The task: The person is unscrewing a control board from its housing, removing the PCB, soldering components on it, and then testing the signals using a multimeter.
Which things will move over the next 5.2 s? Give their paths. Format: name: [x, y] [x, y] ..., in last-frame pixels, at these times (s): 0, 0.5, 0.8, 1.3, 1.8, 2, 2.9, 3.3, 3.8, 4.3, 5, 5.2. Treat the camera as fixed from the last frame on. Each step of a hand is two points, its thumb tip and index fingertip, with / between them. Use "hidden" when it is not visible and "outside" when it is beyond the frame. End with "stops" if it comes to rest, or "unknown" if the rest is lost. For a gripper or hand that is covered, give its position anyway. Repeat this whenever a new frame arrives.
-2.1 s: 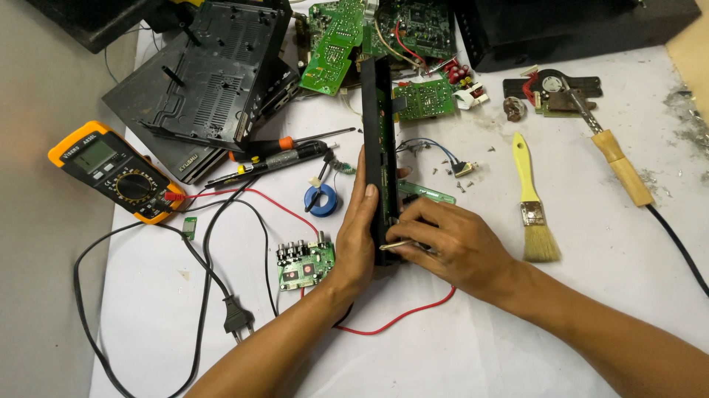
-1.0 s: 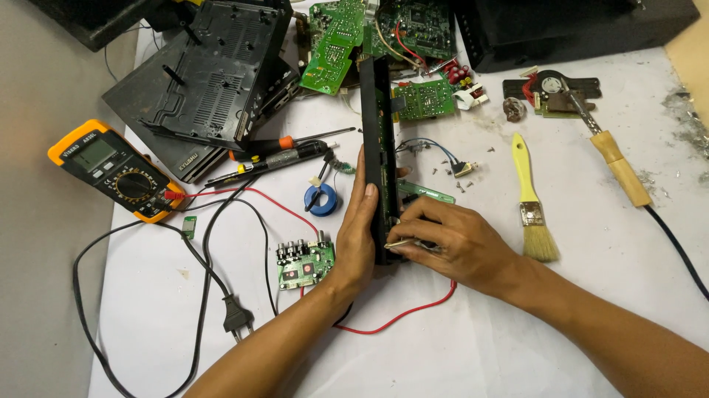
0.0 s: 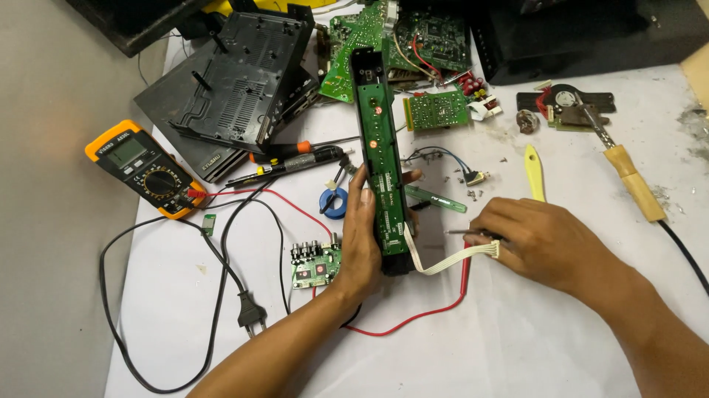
long black plastic front panel housing: [381, 161] [383, 160] [395, 163] [400, 168] [389, 170] [394, 170] [404, 158] [331, 137] [268, 175] [274, 182] stops
long green circuit board with white ribbon cable: [383, 169] [385, 166] [396, 171] [402, 177] [402, 182] [420, 160] [556, 173] [553, 177] [545, 184] [555, 181] [446, 247] [438, 245]
stubby black-handled screwdriver: [481, 233] [479, 279] stops
left hand: [367, 194]/[371, 160] [369, 194]/[375, 157] [376, 200]/[391, 161] [387, 206]/[389, 165] [380, 198]/[380, 162] [378, 196]/[382, 165] [386, 185]/[400, 147] [313, 161]/[324, 134] [254, 186]/[261, 161] [259, 191]/[263, 163] [407, 225]/[445, 226] [418, 258]/[437, 220]
right hand: [475, 243]/[476, 234] [461, 255]/[455, 222] [421, 278]/[416, 250] [422, 258]/[406, 255] [438, 270]/[424, 264] [489, 213]/[487, 205] [651, 181]/[644, 186] [634, 183]/[629, 187] [628, 182]/[621, 192] [665, 168]/[665, 170] [468, 335]/[453, 307] [426, 352]/[407, 345]

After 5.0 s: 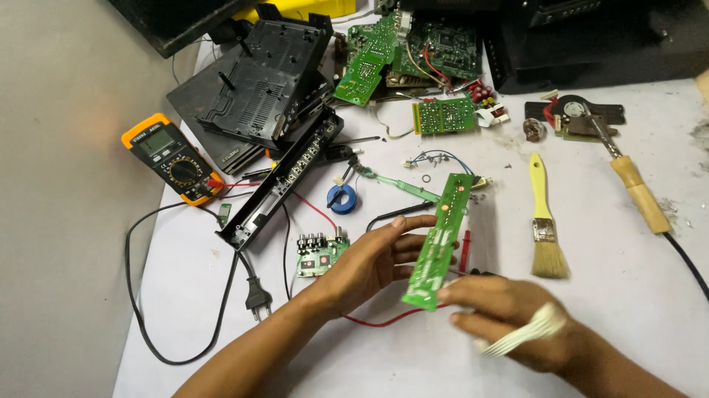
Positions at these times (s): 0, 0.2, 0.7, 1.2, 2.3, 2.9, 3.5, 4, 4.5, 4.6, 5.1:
long green circuit board with white ribbon cable: [440, 241] [431, 238] [433, 229] [451, 231] [459, 191] [450, 200] [441, 206] [440, 208] [443, 207] [443, 207] [451, 207]
left hand: [403, 218]/[442, 223] [412, 248]/[434, 216] [418, 252]/[433, 214] [428, 250]/[444, 226] [408, 231]/[401, 205] [394, 227]/[386, 196] [394, 226]/[383, 197] [392, 226]/[384, 196] [388, 225]/[385, 197] [388, 226]/[385, 199] [395, 232]/[391, 201]
right hand: [456, 326]/[442, 297] [414, 338]/[397, 329] [512, 209]/[515, 184] [497, 211]/[499, 187] [538, 193]/[543, 194] [528, 198]/[535, 202] [521, 205]/[528, 211] [519, 207]/[525, 210] [522, 206]/[530, 204] [522, 206]/[530, 204] [534, 201]/[544, 199]

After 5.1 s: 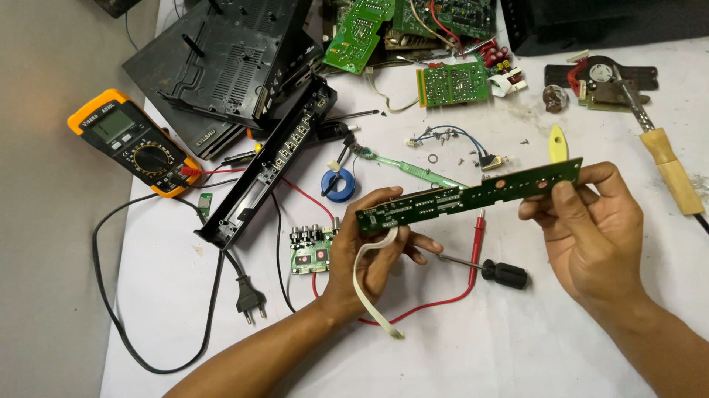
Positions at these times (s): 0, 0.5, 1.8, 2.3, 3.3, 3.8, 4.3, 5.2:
long green circuit board with white ribbon cable: [468, 198] [503, 202] [409, 139] [409, 140] [417, 142] stops
wooden-handled soldering iron: [657, 145] [657, 145] [619, 159] [558, 209] [545, 207] stops
left hand: [404, 231]/[398, 193] [435, 255]/[453, 213] [409, 227]/[393, 169] [410, 231]/[385, 179] [414, 236]/[392, 181] stops
right hand: [563, 188]/[574, 185] [585, 162]/[593, 158] [641, 174]/[649, 153] [581, 233]/[584, 193] [564, 227]/[576, 194] [563, 228]/[577, 193] [563, 229]/[574, 193] [558, 225]/[569, 192]

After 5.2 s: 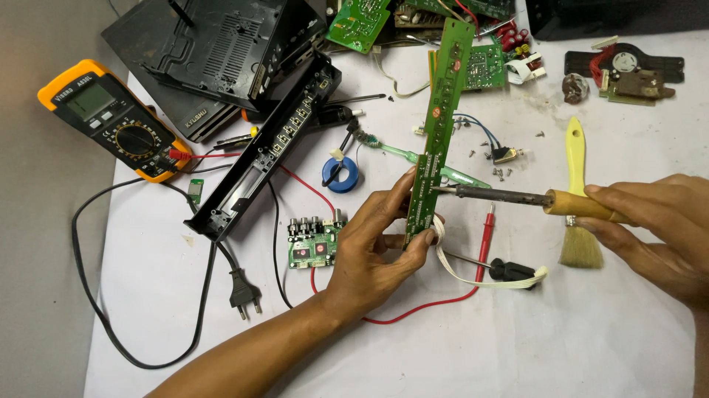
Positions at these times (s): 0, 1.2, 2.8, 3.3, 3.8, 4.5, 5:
wooden-handled soldering iron: [563, 202] [565, 203] [632, 181] [637, 188] [642, 195] [572, 212] [570, 212]
left hand: [430, 232]/[412, 172] [428, 232]/[411, 172] [420, 228]/[399, 161] [420, 229]/[400, 162] [421, 229]/[406, 166] [426, 232]/[416, 173] [427, 232]/[418, 172]
right hand: [581, 226]/[597, 191] [583, 223]/[600, 190] [658, 205]/[667, 168] unknown

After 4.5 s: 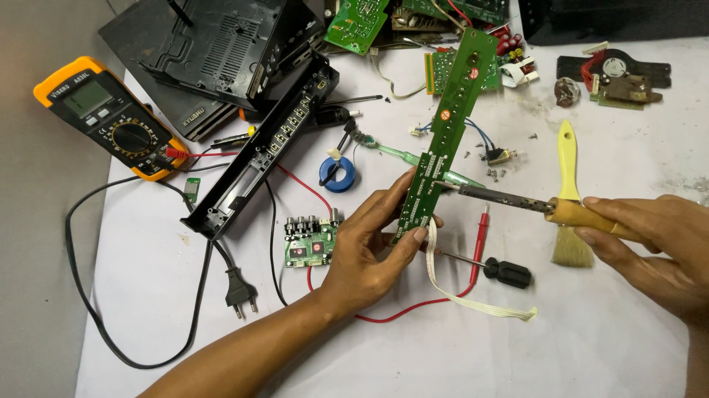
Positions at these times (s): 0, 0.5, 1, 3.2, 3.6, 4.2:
long green circuit board with white ribbon cable: [444, 138] [446, 138] [447, 138] [496, 191] [483, 176] [482, 162]
wooden-handled soldering iron: [564, 212] [562, 212] [562, 211] hidden [637, 188] [584, 199]
left hand: [422, 230]/[412, 172] [423, 230]/[414, 171] [422, 230]/[413, 172] [416, 237]/[414, 224] [414, 220]/[406, 196] [410, 218]/[408, 185]

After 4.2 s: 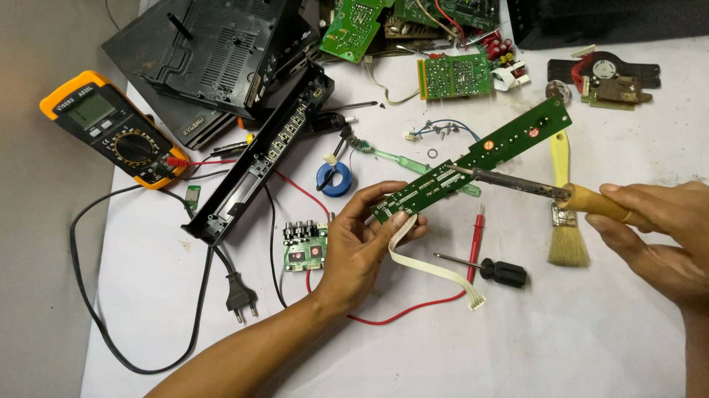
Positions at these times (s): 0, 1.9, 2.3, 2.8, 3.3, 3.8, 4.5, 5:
long green circuit board with white ribbon cable: [472, 163] [472, 211] [484, 214] [441, 239] [441, 239] [441, 239] [479, 206] [475, 203]
wooden-handled soldering iron: [576, 198] [694, 102] [614, 135] [551, 160] [568, 175] [588, 178] [569, 221] [565, 233]
left hand: [404, 219]/[402, 187] [412, 216]/[421, 201] [417, 228]/[426, 197] [536, 273]/[550, 260] [616, 212]/[626, 202] [650, 203]/[660, 229] [420, 230]/[421, 212] [416, 225]/[419, 204]
right hand: [592, 218]/[609, 188] [688, 151]/outside [631, 174]/[676, 152] [575, 211]/[607, 182] [610, 221]/[691, 180] [592, 226]/[625, 185] [606, 231]/[618, 222] [604, 236]/[612, 233]

